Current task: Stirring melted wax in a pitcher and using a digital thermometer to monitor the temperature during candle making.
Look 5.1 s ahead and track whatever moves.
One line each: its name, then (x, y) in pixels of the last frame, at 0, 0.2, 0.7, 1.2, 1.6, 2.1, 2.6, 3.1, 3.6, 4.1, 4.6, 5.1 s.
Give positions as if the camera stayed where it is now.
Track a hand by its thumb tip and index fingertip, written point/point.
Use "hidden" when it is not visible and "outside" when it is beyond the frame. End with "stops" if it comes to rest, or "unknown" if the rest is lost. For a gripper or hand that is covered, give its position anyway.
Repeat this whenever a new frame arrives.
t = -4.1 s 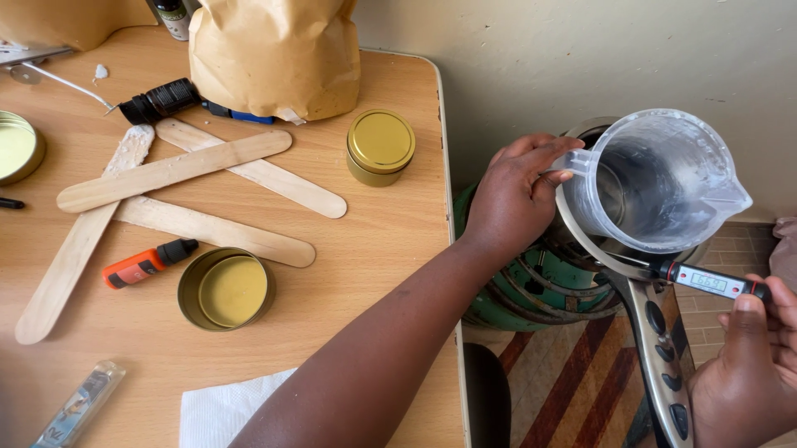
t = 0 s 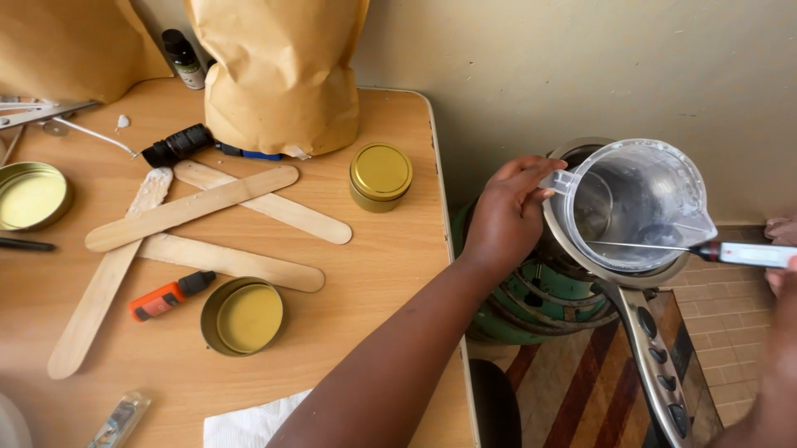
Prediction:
digital probe thermometer: hidden (703, 236) (672, 226) stops

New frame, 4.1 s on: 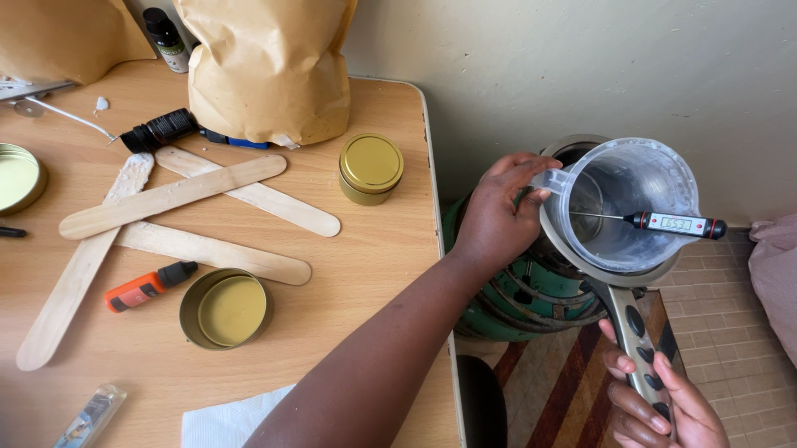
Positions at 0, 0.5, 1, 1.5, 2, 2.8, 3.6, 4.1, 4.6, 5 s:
right hand: (656, 358)/(605, 325) (678, 354)/(604, 328) (538, 336)/(561, 325) (515, 312)/(525, 310) (515, 298)/(516, 307) (513, 303)/(543, 297) (786, 439)/(729, 389) (611, 382)/(655, 346) (620, 373)/(637, 343) (623, 373)/(634, 342)

